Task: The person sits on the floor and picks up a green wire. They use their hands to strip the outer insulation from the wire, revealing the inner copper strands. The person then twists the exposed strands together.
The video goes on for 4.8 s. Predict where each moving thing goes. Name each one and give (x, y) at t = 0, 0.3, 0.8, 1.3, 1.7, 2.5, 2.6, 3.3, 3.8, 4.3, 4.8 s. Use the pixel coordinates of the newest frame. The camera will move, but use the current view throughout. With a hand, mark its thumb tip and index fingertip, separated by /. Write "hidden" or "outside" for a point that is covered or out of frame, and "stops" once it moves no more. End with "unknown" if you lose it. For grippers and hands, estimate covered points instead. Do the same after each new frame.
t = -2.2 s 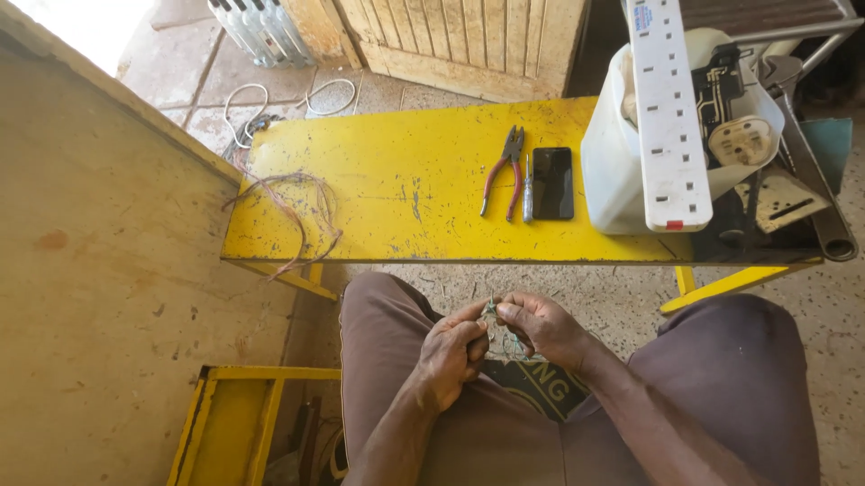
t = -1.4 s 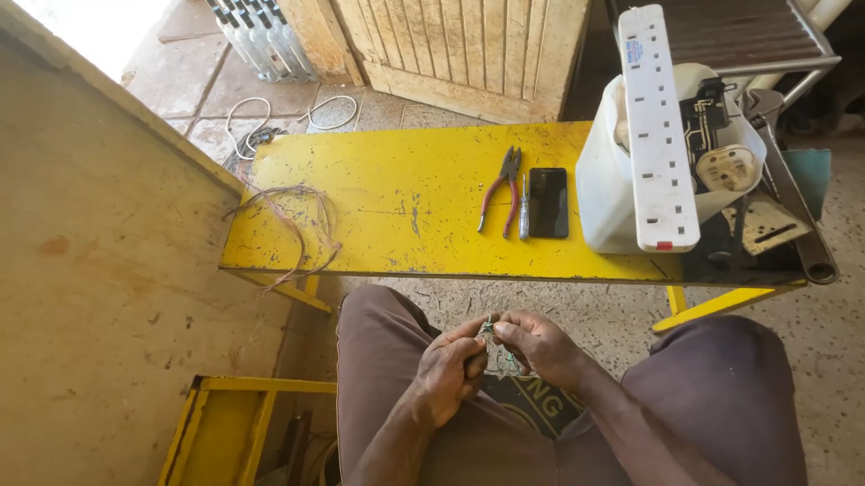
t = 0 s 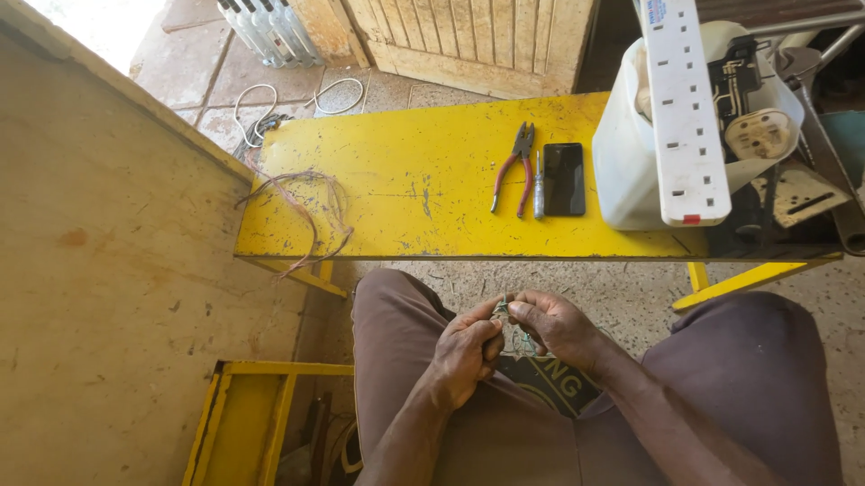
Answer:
thin green wire: (500, 312) (513, 315) (519, 312) (524, 309) (525, 309) (519, 311) (514, 310) (503, 314) (492, 318) (500, 313) (505, 304)
small metal nail clipper: (504, 306) (529, 279) (549, 277) (547, 285) (544, 284) (539, 287) (537, 288) (534, 292) (532, 294) (539, 294) (543, 283)
left hand: (498, 324)/(513, 292) (497, 323)/(511, 293) (509, 295)/(513, 296) (523, 324)/(531, 327) (513, 314)/(507, 292) (517, 307)/(514, 299) (515, 307)/(513, 299) (494, 304)/(496, 305) (473, 299)/(475, 304) (471, 296)/(479, 296) (491, 292)/(504, 293)
right hand: (512, 305)/(516, 323) (537, 277)/(531, 298) (547, 289)/(542, 275) (526, 287)/(526, 296) (528, 283)/(527, 296) (515, 289)/(519, 298) (515, 289)/(519, 301) (508, 300)/(516, 315) (512, 296)/(508, 309) (520, 295)/(516, 309) (527, 284)/(524, 298)

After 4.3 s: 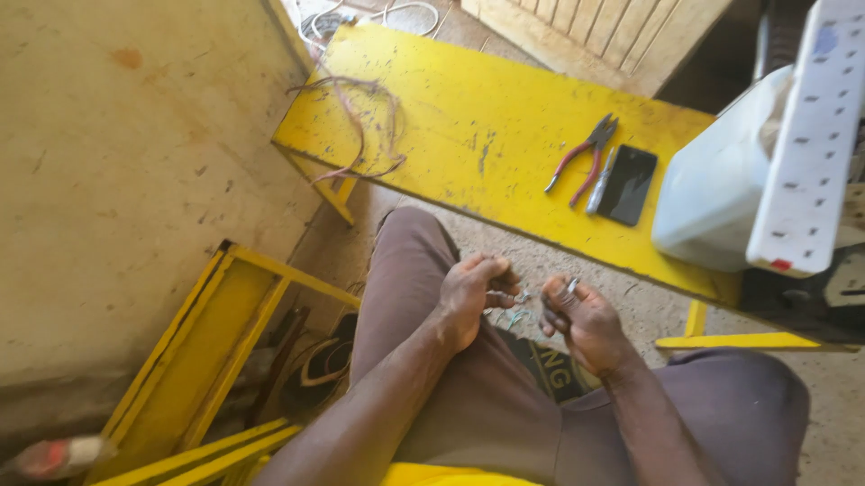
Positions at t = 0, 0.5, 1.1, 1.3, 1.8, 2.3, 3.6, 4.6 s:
thin green wire: (526, 292) (535, 285) (530, 301) (526, 310) (520, 306) (534, 292) (528, 294) (562, 303)
small metal nail clipper: (570, 288) (579, 278) (598, 234) (608, 237) stops
left hand: (504, 266)/(511, 270) (528, 269)/(535, 275) (528, 271)/(531, 281) (521, 269)/(524, 280) (518, 270)/(520, 277) (529, 277)/(528, 283) (526, 269)/(530, 286) (562, 310)/(572, 285)
right hand: (550, 282)/(540, 294) (561, 274)/(553, 286) (606, 252)/(613, 216) (588, 258)/(602, 224) (520, 309)/(539, 263) (550, 283)/(543, 297) (557, 262)/(545, 251) (591, 276)/(573, 263)

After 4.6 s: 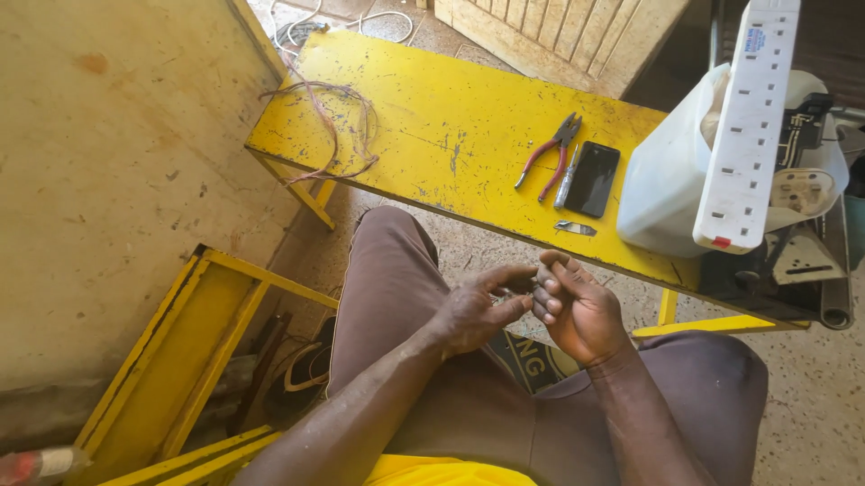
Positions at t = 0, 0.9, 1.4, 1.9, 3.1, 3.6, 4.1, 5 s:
thin green wire: (531, 293) (519, 298) (521, 293) (502, 295) (520, 303) (539, 312) (530, 325) (524, 314)
left hand: (531, 299)/(540, 275) (518, 294)/(521, 282) (515, 288)/(518, 282) (497, 278)/(496, 281) (414, 230)/(419, 232) (502, 298)/(518, 271) (519, 311)/(522, 313) (516, 300)/(514, 300)
right hand: (558, 266)/(541, 254) (540, 273)/(525, 262) (538, 273)/(525, 263) (530, 278)/(514, 274) (553, 312)/(535, 319) (573, 322)/(561, 329) (577, 316)/(558, 305) (547, 310)/(536, 320)

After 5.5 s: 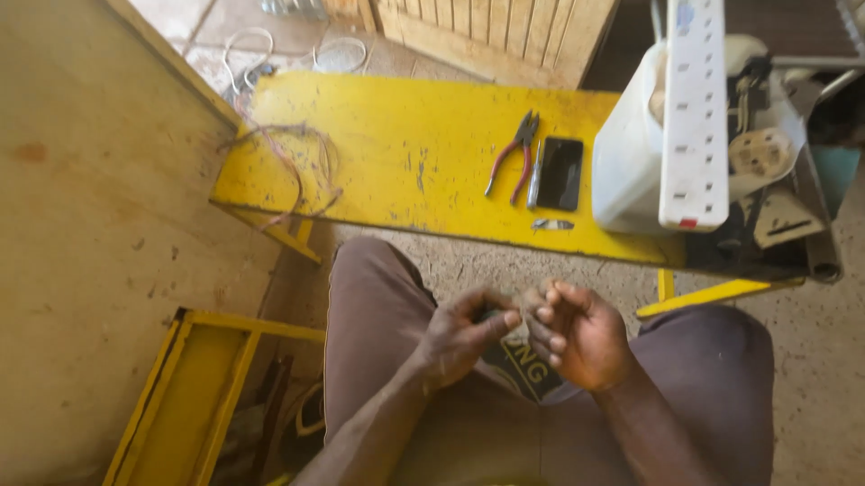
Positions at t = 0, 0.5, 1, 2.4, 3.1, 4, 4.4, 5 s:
thin green wire: (524, 316) (506, 300) (523, 319) (529, 327) (504, 308) (522, 325) (536, 328) (559, 333)
left hand: (519, 320)/(515, 315) (448, 273)/(453, 279) (517, 322)/(521, 309) (520, 328)/(518, 325) (444, 280)/(448, 284) (511, 319)/(505, 312) (414, 263)/(412, 264) (535, 331)/(551, 329)
right hand: (559, 291)/(553, 306) (560, 294)/(558, 307) (559, 291)/(554, 301) (573, 301)/(573, 315) (555, 306)/(559, 321) (550, 308)/(552, 323) (589, 308)/(594, 326) (610, 301)/(608, 313)

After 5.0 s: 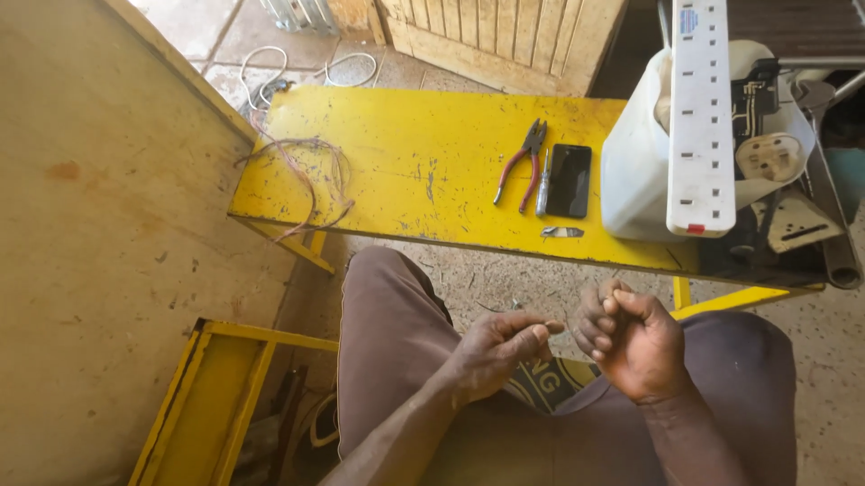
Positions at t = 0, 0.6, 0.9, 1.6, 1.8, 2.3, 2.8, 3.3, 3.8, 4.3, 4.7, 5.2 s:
thin green wire: (568, 331) (536, 318) (533, 333) (570, 329) (560, 333) (541, 332) (534, 327) (571, 357) (577, 352) (533, 323) (552, 330) (554, 341)
left hand: (544, 330)/(560, 327) (522, 316)/(532, 312) (523, 316)/(531, 313) (568, 342)/(572, 310) (557, 335)/(560, 326) (536, 329)/(533, 321) (517, 318)/(518, 317) (559, 376)/(565, 351) (562, 351)/(564, 343) (529, 320)/(532, 311) (433, 271)/(422, 254) (546, 338)/(543, 325)
right hand: (617, 298)/(616, 310) (588, 297)/(584, 314) (582, 291)/(578, 307) (631, 289)/(623, 303) (616, 295)/(609, 308) (570, 306)/(570, 319) (562, 312)/(545, 305) (604, 288)/(580, 287) (596, 310)/(579, 299) (532, 330)/(521, 323) (587, 334)/(572, 330) (562, 330)/(549, 326)

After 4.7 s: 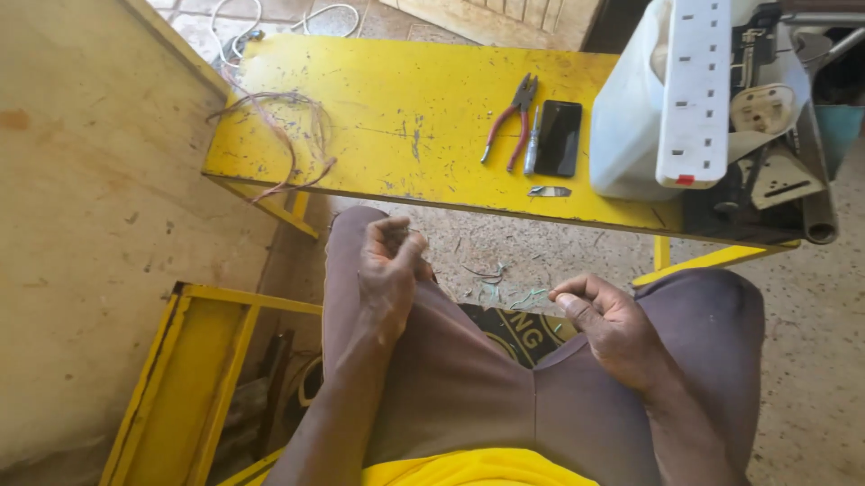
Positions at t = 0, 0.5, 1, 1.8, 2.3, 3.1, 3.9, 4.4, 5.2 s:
thin green wire: (538, 297) (540, 307) (526, 293) (537, 300) (527, 297) (548, 307) (523, 305) (521, 302) (531, 301)
left hand: (419, 238)/(407, 220) (532, 304)/(530, 291) (522, 291)/(523, 285) (533, 308)/(533, 301) (470, 265)/(466, 268) (540, 308)/(537, 298) (512, 279)/(508, 286) (501, 272)/(497, 280) (466, 249)/(464, 257)
right hand: (572, 300)/(557, 297) (548, 296)/(535, 292) (522, 297)/(506, 298) (550, 303)/(544, 307) (549, 302)/(543, 308) (561, 300)/(549, 300) (534, 302)/(517, 303) (541, 302)/(527, 305) (570, 303)/(555, 302)

